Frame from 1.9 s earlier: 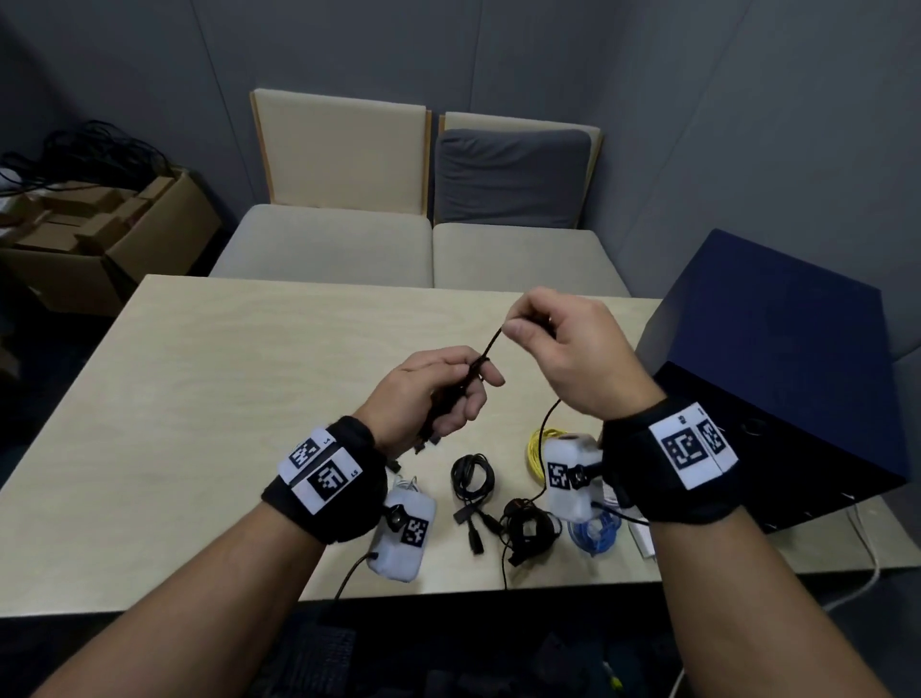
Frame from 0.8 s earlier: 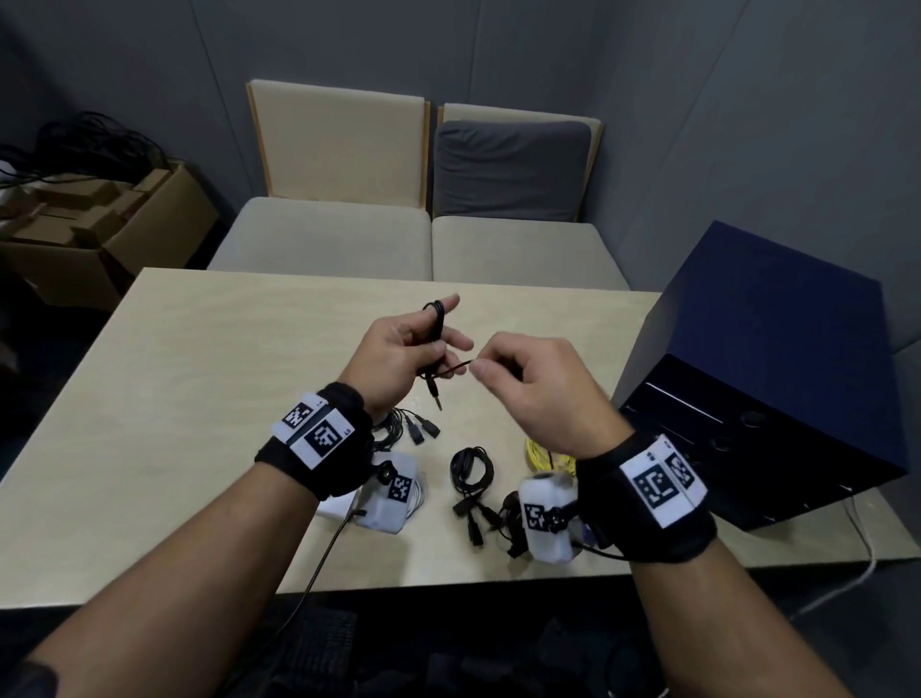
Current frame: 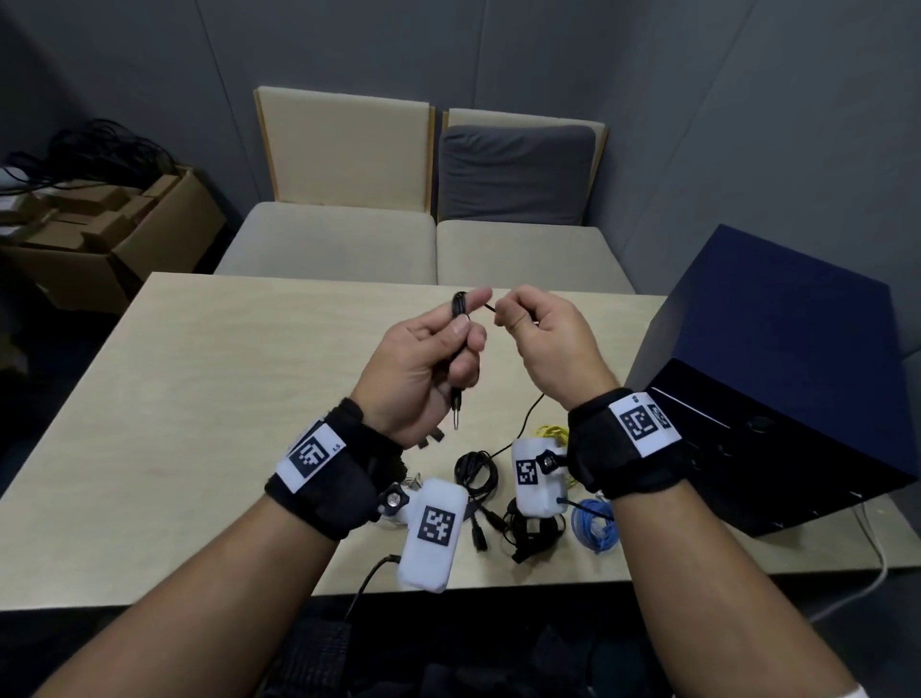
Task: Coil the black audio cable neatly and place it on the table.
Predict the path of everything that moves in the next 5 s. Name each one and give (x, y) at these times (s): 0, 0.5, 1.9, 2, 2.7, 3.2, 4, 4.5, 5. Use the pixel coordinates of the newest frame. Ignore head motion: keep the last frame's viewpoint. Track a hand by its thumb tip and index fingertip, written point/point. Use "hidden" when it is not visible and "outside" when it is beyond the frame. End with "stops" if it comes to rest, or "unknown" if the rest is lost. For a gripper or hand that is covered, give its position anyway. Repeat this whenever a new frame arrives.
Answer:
thin black audio cable: (459, 343) (428, 303) (435, 316) (434, 313) (474, 380) (491, 395) (478, 380) (469, 373) (465, 368)
left hand: (472, 323)/(489, 297) (433, 284)/(433, 251) (437, 293)/(448, 275) (439, 295)/(446, 276) (477, 322)/(505, 384) (495, 385)/(498, 368) (472, 360)/(491, 349) (470, 354)/(486, 339) (468, 349)/(478, 334)
right hand: (497, 299)/(500, 325) (436, 403)/(439, 417) (448, 395)/(440, 394) (435, 409)/(432, 408) (469, 349)/(499, 348) (492, 350)/(517, 360) (506, 356)/(493, 380) (490, 366)/(506, 354) (490, 375)/(465, 359)

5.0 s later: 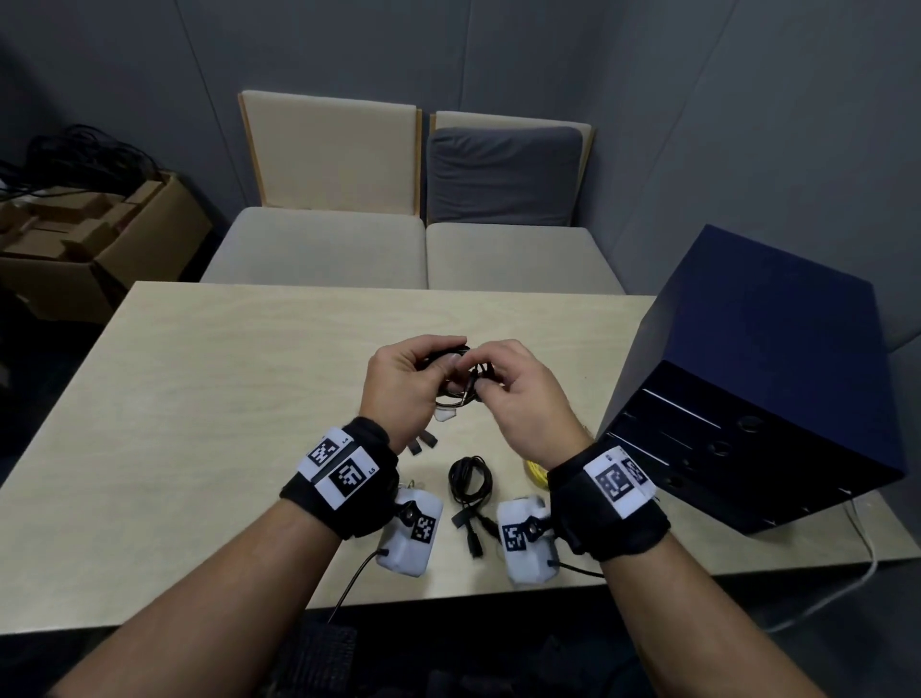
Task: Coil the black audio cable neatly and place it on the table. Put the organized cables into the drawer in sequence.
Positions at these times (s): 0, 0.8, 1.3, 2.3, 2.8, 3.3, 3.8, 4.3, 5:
thin black audio cable: (456, 376) (452, 373) (448, 396) (472, 429) (480, 416) stops
small white charger with coiled white cable: (632, 511) (632, 511) (632, 511) (632, 511) (632, 511) (632, 511) (615, 504) (595, 501) (545, 485)
coiled blue network cable: (590, 535) (590, 535) (590, 535) (590, 535) (590, 535) (590, 535) (590, 535) (600, 523) (538, 499)
black cable bundle with red-marked control: (516, 527) (516, 527) (516, 527) (516, 527) (523, 527) (531, 526) (539, 525) (523, 512) hidden
left hand: (459, 357)/(469, 342) (449, 359)/(463, 348) (440, 380)/(451, 370) (461, 425)/(455, 415) (467, 416)/(466, 410) (469, 419)/(469, 408) (540, 512)/(540, 487) (589, 562)/(587, 521) (511, 536)/(522, 489)
right hand: (482, 383)/(456, 367) (443, 396)/(474, 385) (486, 421)/(488, 419) (489, 428)/(491, 426) (492, 420)/(495, 416) (502, 416)/(500, 406) (627, 508)/(640, 493) (635, 536)/(615, 488) (556, 510)/(563, 471)

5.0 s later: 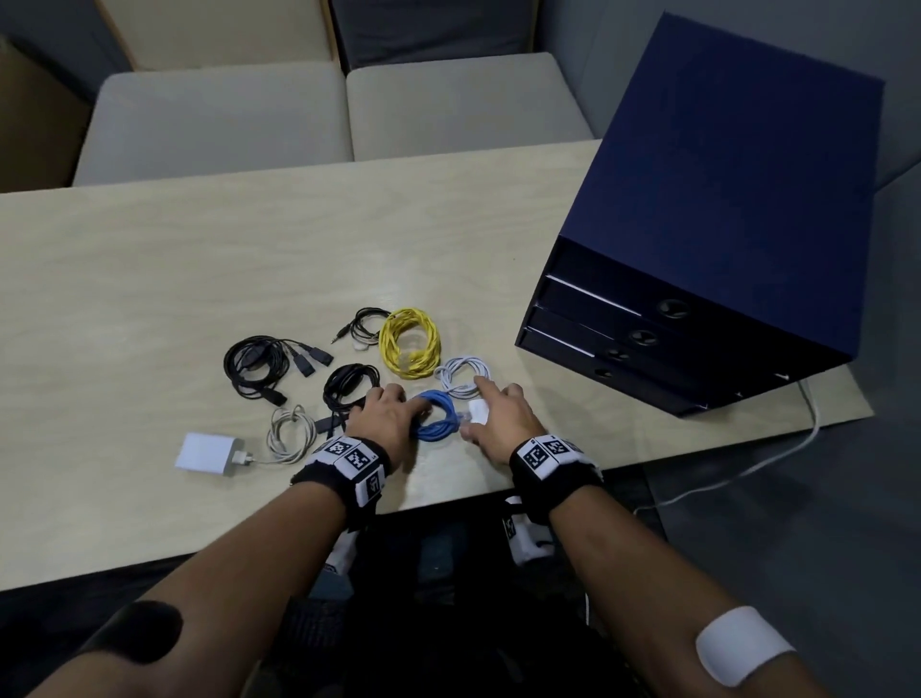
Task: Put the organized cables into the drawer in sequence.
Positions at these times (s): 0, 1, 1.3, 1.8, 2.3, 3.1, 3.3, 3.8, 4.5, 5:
small white charger with coiled white cable: (468, 387) (470, 389) (470, 389) (470, 389) (468, 394) (467, 406) (476, 387) (521, 360) (601, 403) (591, 409)
dark blue drawer with white interior: (602, 376) (603, 389) (599, 407) (594, 423) stops
left hand: (413, 454)/(429, 401) (494, 468)/(505, 437) (470, 464)/(489, 441) (466, 452)/(477, 435) (442, 416)/(449, 397) (465, 451)/(461, 397) (460, 447)/(462, 395) (477, 393)/(466, 370) (595, 409)/(578, 379) (570, 412)/(548, 387)
right hand: (464, 421)/(477, 375) (569, 433)/(594, 398) (554, 476)/(578, 442) (540, 491)/(557, 487) (485, 381)/(482, 370) (481, 360)/(471, 357) (501, 352)/(488, 347) (559, 366)/(557, 351) (641, 428)/(651, 419) (654, 436)/(656, 426)

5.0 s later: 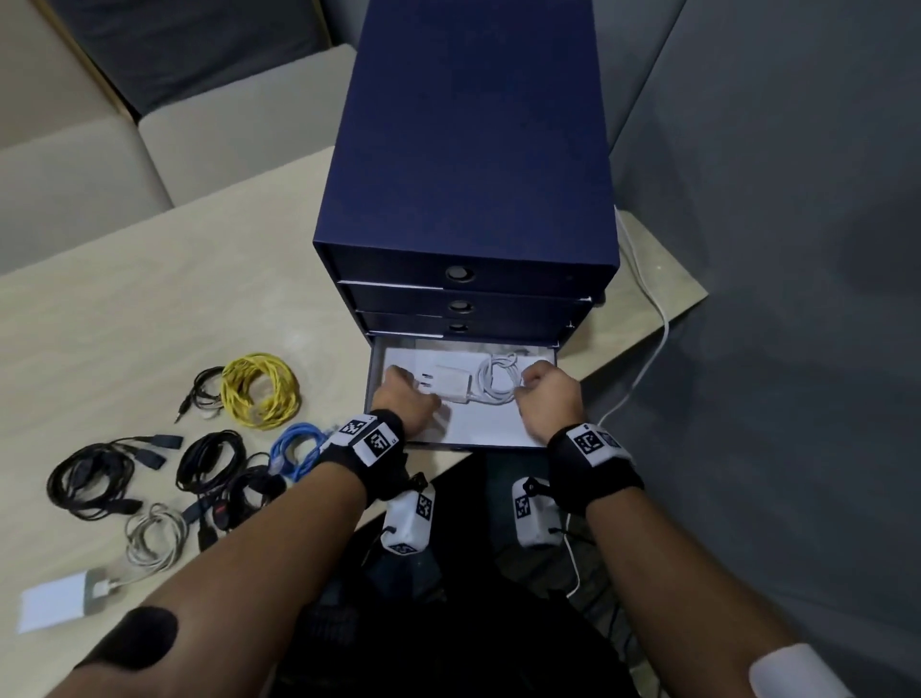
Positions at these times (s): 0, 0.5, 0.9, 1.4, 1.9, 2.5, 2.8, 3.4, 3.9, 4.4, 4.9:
small white charger with coiled white cable: (475, 381) (507, 365) (473, 361) hidden hidden hidden hidden hidden hidden hidden hidden
coiled blue network cable: (298, 450) (298, 450) (298, 450) (298, 450) (298, 450) (298, 450) (298, 450) (288, 441) (336, 404) (423, 373) (419, 357)
left hand: (439, 398)/(414, 381) (490, 380)/(477, 360) (458, 362)/(446, 351) (481, 381)/(487, 354) (466, 370)/(467, 350) (219, 445)/(231, 418) (184, 497)/(200, 466) (203, 491)/(210, 459) (315, 404)/(320, 387) (401, 369)/(391, 363) (403, 376)/(412, 364)
right hand: (522, 389)/(524, 379) (558, 393)/(567, 378) (499, 374)/(510, 353) (495, 380)/(486, 345) (482, 371)/(490, 354) (329, 418)/(338, 413) (295, 440)/(308, 406) (309, 432)/(316, 426) (351, 398)/(366, 396) (437, 371)/(445, 374) (428, 355)/(429, 362)

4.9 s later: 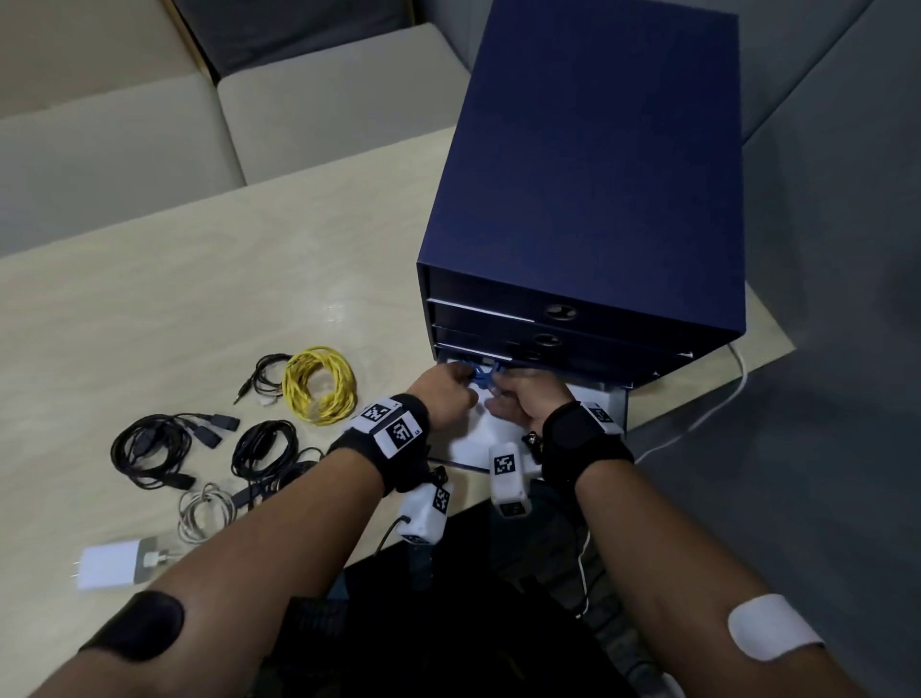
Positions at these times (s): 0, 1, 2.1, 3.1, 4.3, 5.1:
coiled yellow network cable: (319, 384) (319, 384) (320, 386) (323, 367) (528, 389) hidden
left hand: (467, 397)/(476, 383) (438, 389)/(449, 376) (281, 407)/(286, 372) (287, 380)/(283, 339) (522, 424)/(512, 394) (511, 407)/(522, 371)
right hand: (491, 375)/(491, 382) (486, 380)/(478, 374) (331, 372)/(348, 375) (340, 369)/(344, 369) (547, 380)/(543, 390) (534, 380)/(519, 370)

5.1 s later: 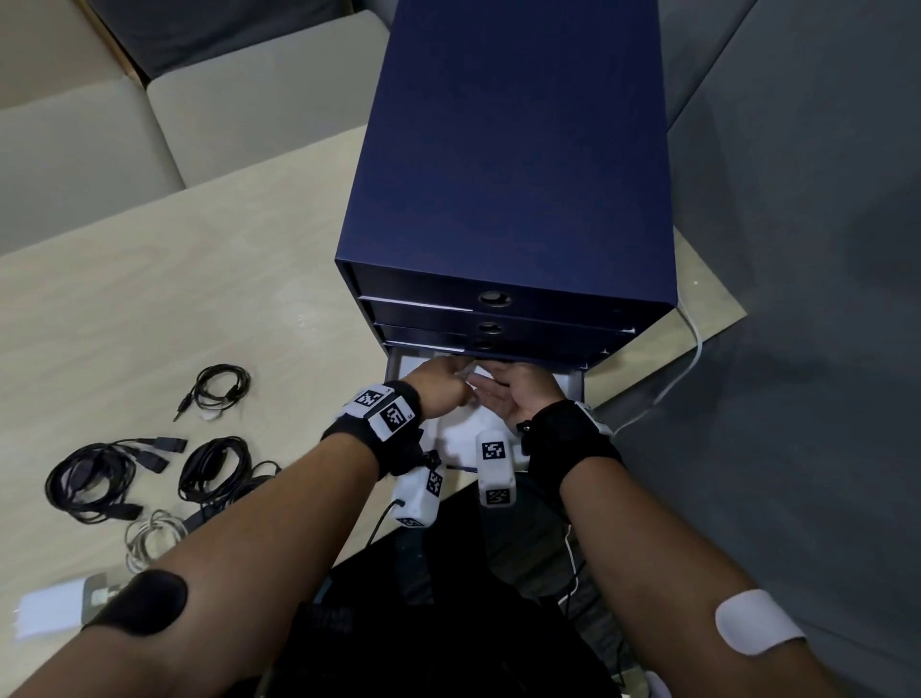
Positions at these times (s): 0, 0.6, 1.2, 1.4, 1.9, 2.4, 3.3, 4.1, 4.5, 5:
black cable bundle with red-marked control: (256, 482) (256, 482) (256, 482) (257, 515) (267, 519) (358, 426) (415, 378) (413, 371) stops
coiled black cable with two flat connectors: (214, 474) (214, 474) (214, 474) (214, 474) (228, 475) (229, 462) (316, 425) (436, 366) (500, 400) (506, 376)
left hand: (465, 400)/(477, 362) (365, 396)/(378, 368) (111, 531)/(127, 498) (148, 501)/(153, 474) (203, 477)/(190, 458) (208, 470)/(199, 455) (291, 431)/(288, 412) (408, 437)/(409, 405) (452, 409)/(451, 403) (476, 387)/(484, 369)
right hand: (490, 370)/(476, 361) (434, 373)/(438, 379) (250, 503)/(276, 478) (253, 507)/(278, 482) (278, 506)/(289, 507) (363, 421)/(375, 418) (431, 372)/(437, 382) (451, 357)/(442, 366) (519, 403)/(522, 405) (509, 384)/(525, 383)

